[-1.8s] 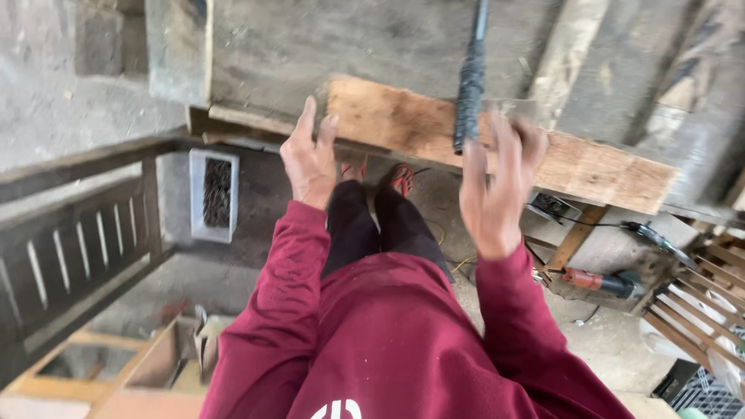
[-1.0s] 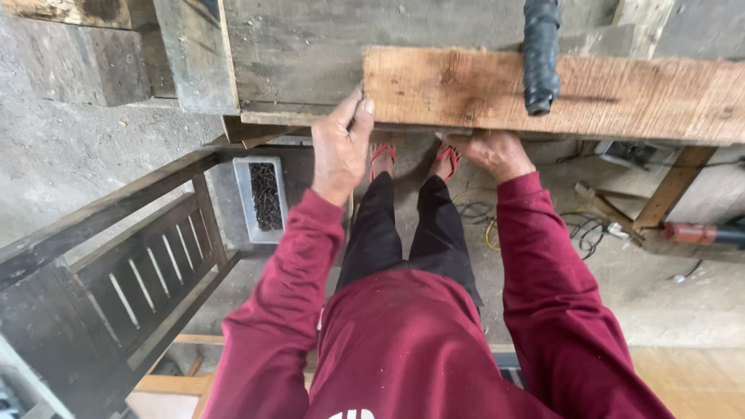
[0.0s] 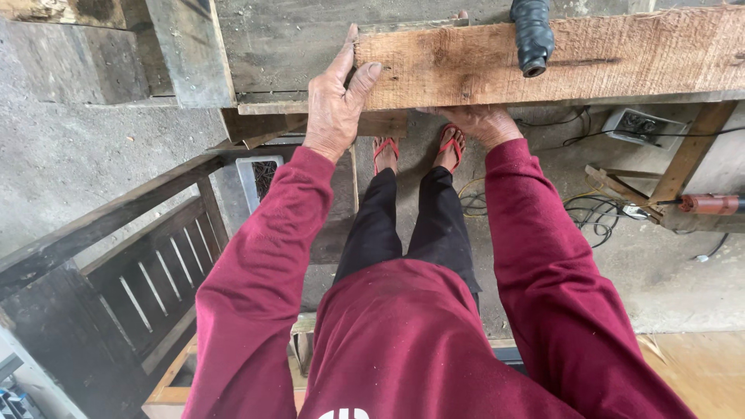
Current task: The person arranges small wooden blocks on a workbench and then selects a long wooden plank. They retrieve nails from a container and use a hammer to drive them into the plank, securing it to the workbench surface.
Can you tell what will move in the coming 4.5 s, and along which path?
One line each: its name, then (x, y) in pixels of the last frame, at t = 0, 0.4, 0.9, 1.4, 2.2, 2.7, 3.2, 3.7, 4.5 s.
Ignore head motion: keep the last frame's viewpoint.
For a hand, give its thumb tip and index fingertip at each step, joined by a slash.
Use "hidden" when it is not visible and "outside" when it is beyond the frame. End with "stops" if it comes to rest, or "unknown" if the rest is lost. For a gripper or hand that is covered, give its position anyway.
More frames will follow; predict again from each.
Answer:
long reddish wooden plank: (565, 61) (560, 61) (560, 64) (558, 62) (568, 64) (584, 54) stops
claw hammer with black grip: (531, 26) (531, 26) (531, 26) (531, 26) (531, 26) (531, 26) (531, 26) outside (578, 36)
bunch of dark nails: hidden hidden hidden hidden hidden (309, 128) (349, 157) (350, 143) (433, 52)
small grey wooden block: (407, 26) (406, 26) (410, 28) (413, 26) hidden hidden (372, 70) (372, 70) hidden
left hand: (380, 66)/(351, 24) (369, 86)/(358, 68) (367, 84)/(359, 71) (376, 127)/(354, 15) (370, 124)/(370, 11) (288, 97)/(309, 100) (341, 141)/(345, 128) (343, 123)/(347, 123) (464, 43)/(459, 31)
right hand: (442, 106)/(426, 87) (431, 114)/(430, 84) (443, 110)/(426, 95) (466, 91)/(433, 94) (434, 118)/(436, 81) (449, 114)/(440, 91) (412, 176)/(418, 145) (506, 56)/(514, 48) (575, 101)/(569, 71)

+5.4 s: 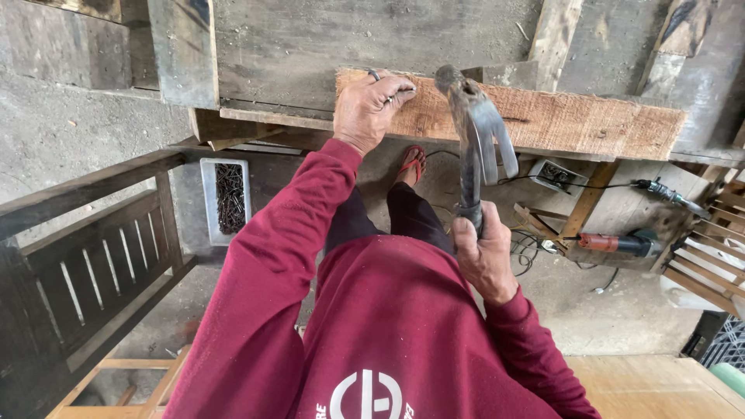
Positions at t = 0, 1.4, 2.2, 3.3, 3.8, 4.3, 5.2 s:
claw hammer with black grip: (470, 175) (686, 231) (460, 150) (463, 161) (449, 166) (446, 167) (418, 172)
bunch of dark nails: (390, 99) (358, 38) (348, 36) (352, 43) (357, 104) (365, 125) (300, 108)
left hand: (412, 96)/(410, 85) (372, 20)/(366, 22) (360, 19)/(356, 21) (359, 28)/(356, 17) (344, 85)/(357, 65) (349, 95)/(362, 85) (286, 78)/(315, 80)
right hand: (457, 211)/(460, 208) (586, 241)/(568, 206) (459, 180)/(460, 187) (462, 191)/(462, 197) (450, 203)/(449, 207) (444, 205)/(449, 211) (402, 214)/(403, 219)

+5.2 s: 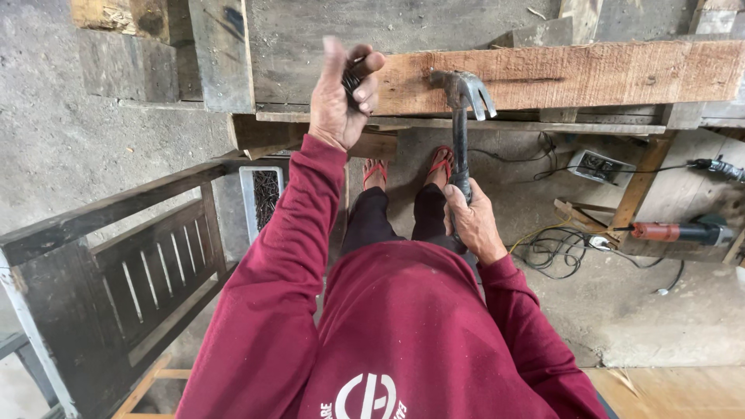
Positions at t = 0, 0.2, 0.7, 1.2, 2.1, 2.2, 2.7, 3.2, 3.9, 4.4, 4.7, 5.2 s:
claw hammer with black grip: (460, 151) (452, 159) (448, 156) (452, 164) (459, 149) (568, 175) (562, 148) (514, 119) (432, 159) (644, 10) outside outside
bunch of dark nails: (352, 84) (357, 79) (367, 94) (373, 96) hidden hidden hidden hidden hidden hidden hidden hidden
small grey wooden block: (538, 35) (538, 35) (538, 35) (538, 35) (538, 35) (538, 35) (538, 35) (538, 35) (538, 35) (538, 35) (537, 44) (538, 91)
left hand: (341, 53)/(365, 56) (381, 70)/(371, 57) (386, 80)/(384, 69) (392, 90)/(392, 78) (355, 42)/(357, 48) (355, 43)/(357, 48) (354, 42)/(353, 45) (345, 41)/(348, 45) (349, 34)/(350, 47) (512, 130)/(493, 124) (510, 97)/(518, 61) (509, 110)/(503, 79)
right hand: (448, 188)/(449, 196) (440, 197)/(444, 202) (440, 190)/(442, 197) (438, 203)/(441, 207) (455, 197)/(449, 191) (491, 240)/(467, 207) (493, 189)/(476, 182) (488, 167)/(475, 156) (430, 184)/(429, 193) (641, 66)/(665, 53) (662, 16)/outside (606, 116)/(630, 45)

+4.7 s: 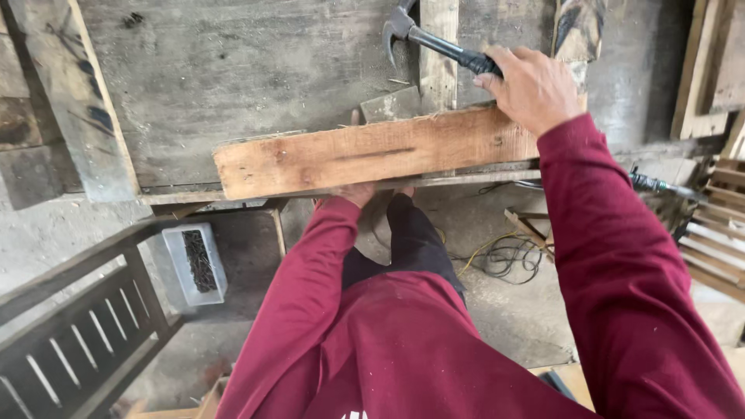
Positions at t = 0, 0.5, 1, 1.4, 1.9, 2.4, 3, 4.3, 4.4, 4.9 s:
long reddish wooden plank: (396, 149) (409, 150) (411, 157) (409, 174) (412, 165) (398, 173) (407, 167) (410, 163) (410, 163) (410, 155)
claw hammer with black grip: (456, 54) (481, 63) (481, 63) hidden hidden hidden hidden hidden hidden hidden
bunch of dark nails: hidden hidden hidden hidden hidden hidden hidden (297, 244) (270, 236) (284, 169)
small grey wooden block: (390, 108) (402, 150) (412, 190) (400, 207) hidden hidden hidden hidden hidden hidden
left hand: (378, 158)/(373, 128) (381, 170)/(375, 137) (395, 203)/(384, 170) (390, 231)/(358, 197) (379, 206)/(350, 142) (314, 194)/(273, 155) (244, 191)/(231, 185) (312, 230)/(310, 227) (288, 218)/(286, 215) (299, 155)/(297, 155)
right hand: (480, 85)/(491, 56) (458, 177)/(457, 115) (421, 221)/(435, 195) (444, 205)/(459, 183) (587, 157)/(570, 161) (532, 206)/(536, 195) (416, 175)/(391, 172) (409, 199)/(437, 177) (407, 210)/(431, 183) (313, 205)/(330, 170)

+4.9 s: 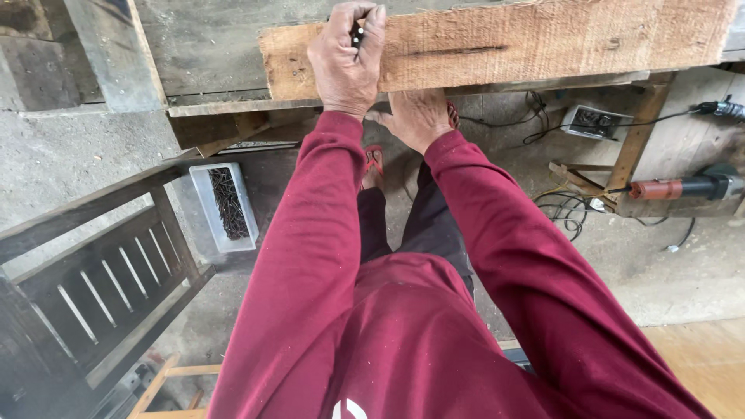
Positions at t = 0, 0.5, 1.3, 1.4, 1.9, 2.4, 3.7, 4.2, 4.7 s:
long reddish wooden plank: (495, 44) (495, 55) (482, 57) (482, 58) (484, 51) (483, 53) (488, 62) stops
bunch of dark nails: (357, 34) hidden hidden hidden hidden (385, 32) (359, 34) (361, 35) (361, 27)
left hand: (378, 11)/(374, 14) (440, 79)/(412, 5) (454, 99)/outside (452, 99)/(442, 0) (456, 107)/outside (410, 12)/(395, 10) (380, 15)/(377, 11) (384, 13)/(379, 12) (384, 8)/(378, 10)
right hand: (369, 116)/(391, 71) (467, 123)/(514, 86) (461, 96)/(461, 65) (458, 97)/(464, 63) (457, 108)/(479, 62) (479, 109)/(507, 76) (370, 117)/(379, 88) (372, 115)/(379, 82) (373, 120)/(383, 90)

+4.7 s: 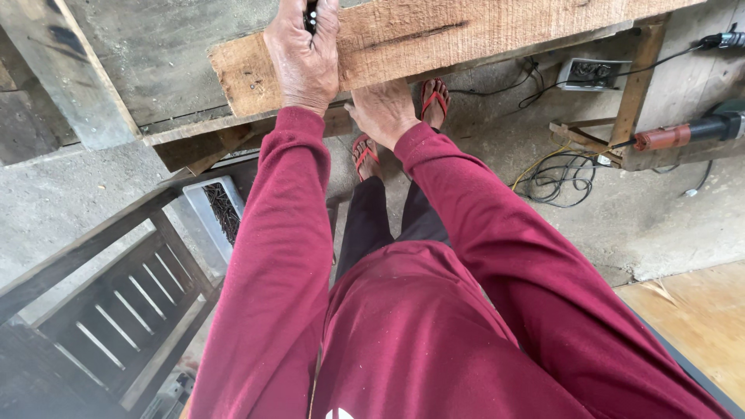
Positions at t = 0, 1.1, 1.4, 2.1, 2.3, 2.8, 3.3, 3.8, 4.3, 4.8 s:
long reddish wooden plank: (456, 30) (452, 32) (466, 16) (488, 2) outside stops
bunch of dark nails: (311, 17) (340, 12) outside outside (412, 8) (400, 126) (418, 87) (414, 92) (413, 92) (423, 97)
left hand: outside outside outside outside outside (417, 116)/(416, 113) (426, 84)/(431, 74) (428, 77)/(419, 78) (429, 77)/(419, 77) (437, 92)/(430, 96)
right hand: (349, 110)/(355, 78) (458, 105)/(486, 56) (454, 84)/(481, 35) (453, 78)/(469, 34) (452, 78)/(474, 33) (457, 79)/(479, 39) (467, 66)/(463, 51) (468, 75)/(456, 63) (463, 80)/(458, 55) (464, 79)/(466, 45)

